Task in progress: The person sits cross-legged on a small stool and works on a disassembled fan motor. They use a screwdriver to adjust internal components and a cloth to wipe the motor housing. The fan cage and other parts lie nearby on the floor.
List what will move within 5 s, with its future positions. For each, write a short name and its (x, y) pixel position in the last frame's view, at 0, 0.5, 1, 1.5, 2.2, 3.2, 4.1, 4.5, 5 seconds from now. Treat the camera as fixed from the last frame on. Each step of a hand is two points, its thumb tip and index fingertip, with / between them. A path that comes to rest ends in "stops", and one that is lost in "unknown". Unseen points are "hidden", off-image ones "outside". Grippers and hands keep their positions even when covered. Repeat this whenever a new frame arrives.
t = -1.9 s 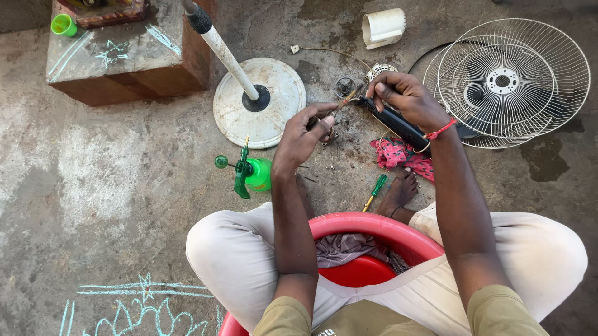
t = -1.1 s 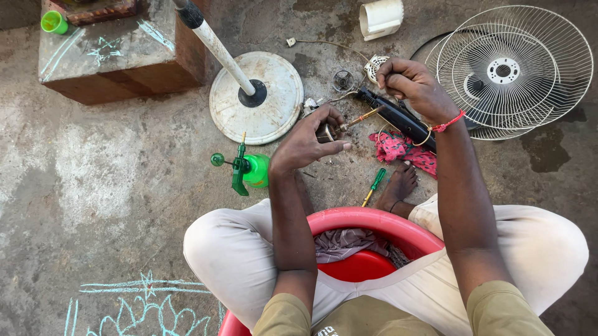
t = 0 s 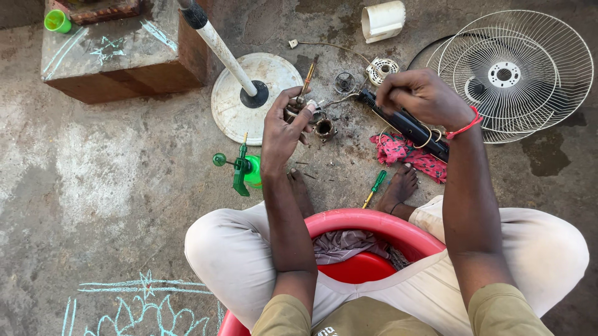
fan motor rotor with rusty shaft: (298, 103) (331, 109) (335, 109) (336, 120) (329, 117) (330, 110) (327, 122) (326, 123) (326, 113)
left hand: (314, 107)/(309, 89) (343, 121)/(340, 106) (346, 120)/(344, 107) (345, 136)/(347, 120) (336, 134)/(331, 112) (340, 124)/(332, 98) (331, 132)/(342, 116) (322, 132)/(338, 119) (333, 122)/(325, 109)
right hand: (389, 99)/(380, 104) (354, 91)/(351, 73) (359, 89)/(361, 87) (370, 85)/(365, 84) (377, 88)/(372, 89) (348, 114)/(349, 88) (353, 116)/(359, 113) (344, 122)/(348, 116) (340, 107)/(347, 104)

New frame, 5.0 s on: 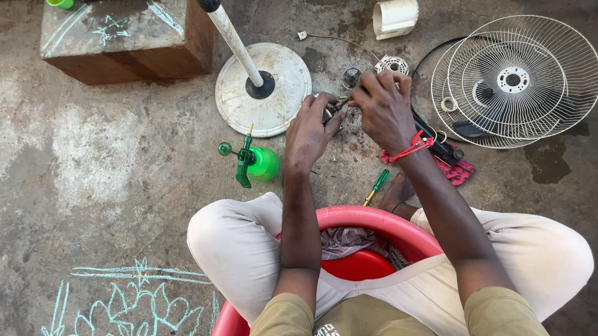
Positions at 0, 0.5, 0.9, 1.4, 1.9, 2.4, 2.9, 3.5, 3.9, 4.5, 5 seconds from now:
fan motor rotor with rusty shaft: (335, 108) (355, 115) (333, 127) (342, 128) (333, 120) (339, 118) (329, 96) (343, 97) (343, 95) (340, 95) (345, 107)
left hand: (341, 118)/(333, 104) (357, 117)/(362, 111) (340, 147)/(330, 124) (353, 139)/(353, 121) (336, 128)/(341, 111) (358, 117)/(353, 109) (336, 97)/(330, 87) (353, 95)/(348, 85) (353, 95)/(345, 84) (351, 95)/(343, 86) (360, 107)/(352, 96)
right hand: (350, 103)/(356, 100) (384, 73)/(386, 79) (364, 126)/(364, 119) (383, 83)/(384, 91) (365, 87)/(363, 95) (371, 87)/(371, 96) (362, 97)/(359, 93) (367, 86)/(366, 81) (366, 82)/(367, 83) (368, 90)/(374, 70) (363, 102)/(366, 93)

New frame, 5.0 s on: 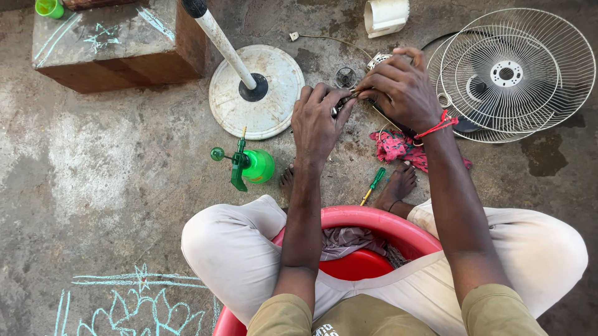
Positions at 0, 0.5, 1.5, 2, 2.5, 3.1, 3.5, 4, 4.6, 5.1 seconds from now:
fan motor rotor with rusty shaft: (340, 103) (340, 108) (337, 104) (339, 104) (340, 106) (337, 125) (336, 102) (342, 100) (341, 101) (338, 96)
left hand: (355, 103)/(347, 92) (354, 104)/(349, 101) (347, 105)/(341, 98) (349, 106)/(344, 97) (352, 107)/(346, 97) (354, 136)/(357, 126) (338, 97)/(343, 98) (344, 98)/(346, 101) (341, 95)/(347, 103) (338, 92)/(343, 97)
right hand: (358, 97)/(361, 88) (361, 95)/(362, 88) (367, 90)/(358, 91) (370, 93)/(358, 84) (370, 78)/(369, 80) (364, 111)/(362, 113) (367, 90)/(360, 78) (361, 87)/(359, 85) (361, 86)/(356, 83) (370, 70)/(360, 94)

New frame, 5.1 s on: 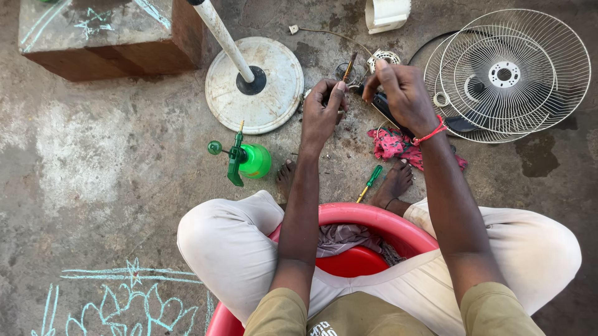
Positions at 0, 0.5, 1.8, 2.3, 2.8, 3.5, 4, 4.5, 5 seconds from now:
left hand: (341, 88)/(346, 93) (351, 87)/(349, 90) (347, 87)/(349, 89) (354, 88)/(350, 91) (354, 89)/(351, 92) stops
right hand: (375, 66)/(364, 91) (361, 78)/(366, 70) (375, 68)/(375, 68) (359, 81)/(364, 79) (384, 66)/(385, 67) (362, 80)/(364, 75) (362, 83)/(368, 80) (377, 71)/(373, 68) (359, 85)/(362, 82)

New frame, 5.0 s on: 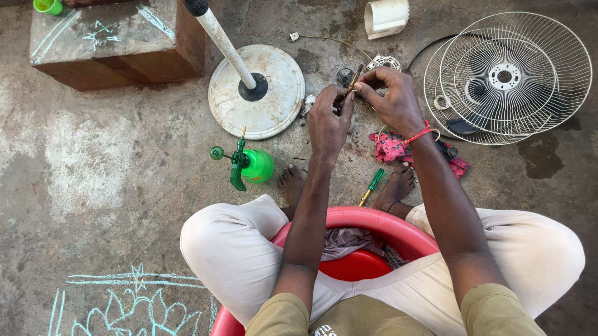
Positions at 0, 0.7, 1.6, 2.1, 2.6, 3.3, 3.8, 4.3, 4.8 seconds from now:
fan motor rotor with rusty shaft: (344, 97) (346, 101) (345, 99) (340, 118) (344, 98) (343, 96) (345, 98) (335, 103) (337, 103)
left hand: (351, 95)/(348, 94) (354, 99)/(353, 100) (353, 96)/(348, 93) (355, 126)/(356, 115) (349, 97)/(349, 94) (350, 90)/(347, 92) (353, 95)/(347, 91) (347, 102)/(344, 93) (348, 101)/(345, 94)
right hand: (357, 87)/(360, 84) (398, 59)/(400, 60) (360, 82)/(362, 80) (370, 87)/(375, 88) (360, 96)/(355, 88) (360, 83)/(360, 82) (365, 82)/(366, 76) (374, 96)/(370, 94) (366, 91)/(360, 91)

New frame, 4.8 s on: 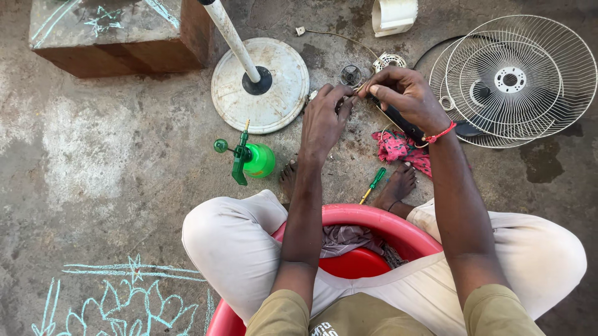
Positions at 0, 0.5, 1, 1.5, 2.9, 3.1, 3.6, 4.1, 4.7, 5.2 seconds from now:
fan motor rotor with rusty shaft: (344, 101) (346, 115) (349, 119) (345, 119) (326, 104) (330, 105) (334, 108) (335, 114) (331, 111) (331, 122)
left hand: (355, 100)/(352, 92) (360, 120)/(362, 109) (362, 122)/(363, 113) (360, 121)/(360, 111) (338, 100)/(339, 96) (344, 105)/(343, 98) (346, 110)/(346, 103) (350, 117)/(349, 107) (342, 113)/(340, 105) (345, 125)/(342, 124)
right hand: (373, 90)/(367, 90) (381, 84)/(378, 85) (402, 76)/(399, 76) (429, 60)/(423, 62) (375, 102)/(378, 97) (367, 113)/(388, 110) (378, 90)/(407, 90) (398, 74)/(427, 68) (449, 50)/(460, 62) (498, 35)/(504, 54)

